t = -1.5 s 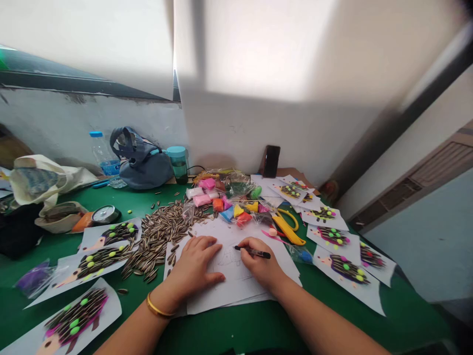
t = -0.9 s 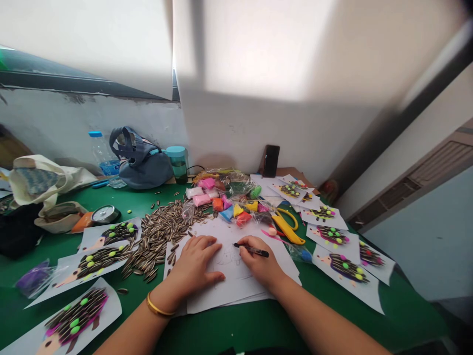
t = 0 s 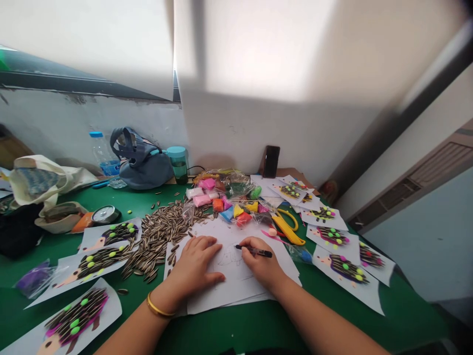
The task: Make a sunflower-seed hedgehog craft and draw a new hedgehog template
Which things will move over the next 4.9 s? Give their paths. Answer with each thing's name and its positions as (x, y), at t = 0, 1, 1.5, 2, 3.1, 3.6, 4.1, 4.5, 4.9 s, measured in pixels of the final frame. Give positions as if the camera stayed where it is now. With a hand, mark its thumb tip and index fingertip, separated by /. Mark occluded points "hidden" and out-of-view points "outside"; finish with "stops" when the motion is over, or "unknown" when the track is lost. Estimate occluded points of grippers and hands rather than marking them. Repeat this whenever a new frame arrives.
black marker pen: (255, 250) (256, 251) (258, 254) (257, 254) (262, 257) (261, 259) (261, 258) (264, 263) (262, 263)
right hand: (246, 249)/(240, 247) (247, 249)/(242, 250) (247, 252)/(242, 253) (247, 251)/(243, 252) (251, 255)/(246, 255) (251, 257)/(246, 257) (250, 257)/(245, 258) stops

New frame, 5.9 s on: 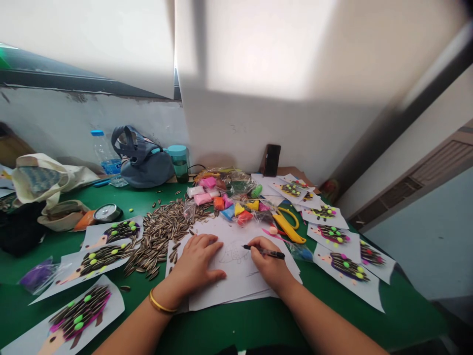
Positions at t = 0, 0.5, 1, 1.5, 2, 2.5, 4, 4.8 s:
black marker pen: (265, 251) (256, 245) (257, 246) (258, 246) (259, 246) (258, 249) (263, 255) (265, 257)

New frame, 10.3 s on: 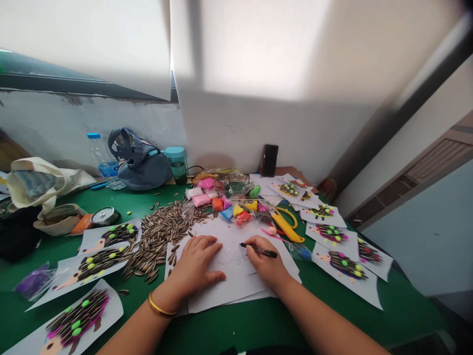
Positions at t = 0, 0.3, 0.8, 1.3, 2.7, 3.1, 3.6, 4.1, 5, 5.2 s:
right hand: (250, 247)/(245, 245) (250, 247)/(245, 246) (249, 246)/(244, 243) (250, 245)/(246, 242) (252, 246)/(248, 246) (252, 246)/(248, 247) (253, 248)/(249, 249) (256, 249)/(252, 251) stops

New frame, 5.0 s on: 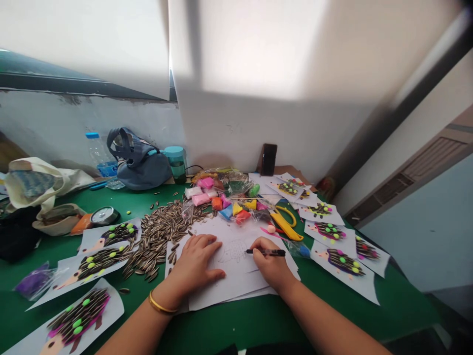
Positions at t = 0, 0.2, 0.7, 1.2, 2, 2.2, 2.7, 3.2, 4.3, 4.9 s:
black marker pen: (266, 251) (265, 252) (258, 245) (256, 245) (264, 246) (265, 246) (265, 247) (265, 249) (268, 248) (271, 248)
right hand: (257, 249)/(252, 253) (256, 249)/(252, 252) (249, 242)/(245, 242) (247, 241)/(244, 242) (254, 242)/(250, 244) (256, 242)/(252, 245) (256, 244)/(252, 246) (257, 246)/(253, 248) (259, 246)/(255, 249) (261, 245)/(258, 248)

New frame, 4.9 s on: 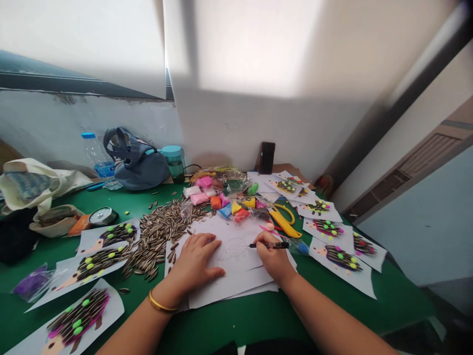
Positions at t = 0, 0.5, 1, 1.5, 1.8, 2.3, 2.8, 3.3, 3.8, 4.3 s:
black marker pen: (270, 246) (271, 245) (272, 249) (265, 251) (260, 256) (259, 253) (261, 249) (264, 236) (264, 232) (256, 210)
left hand: (221, 272)/(222, 244) (221, 272)/(222, 243) (217, 263)/(221, 238) (215, 253)/(216, 237) (216, 256)/(218, 239) (217, 266)/(220, 235) (217, 267)/(219, 235) (215, 267)/(218, 234) (215, 266)/(218, 234) (219, 273)/(220, 237)
right hand: (260, 243)/(257, 246) (260, 241)/(256, 245) (265, 248)/(260, 232) (259, 274)/(257, 238) (257, 285)/(256, 240) (256, 280)/(252, 243) (257, 274)/(256, 241) (262, 251)/(262, 239) (264, 249)/(259, 241) (251, 218)/(249, 222)

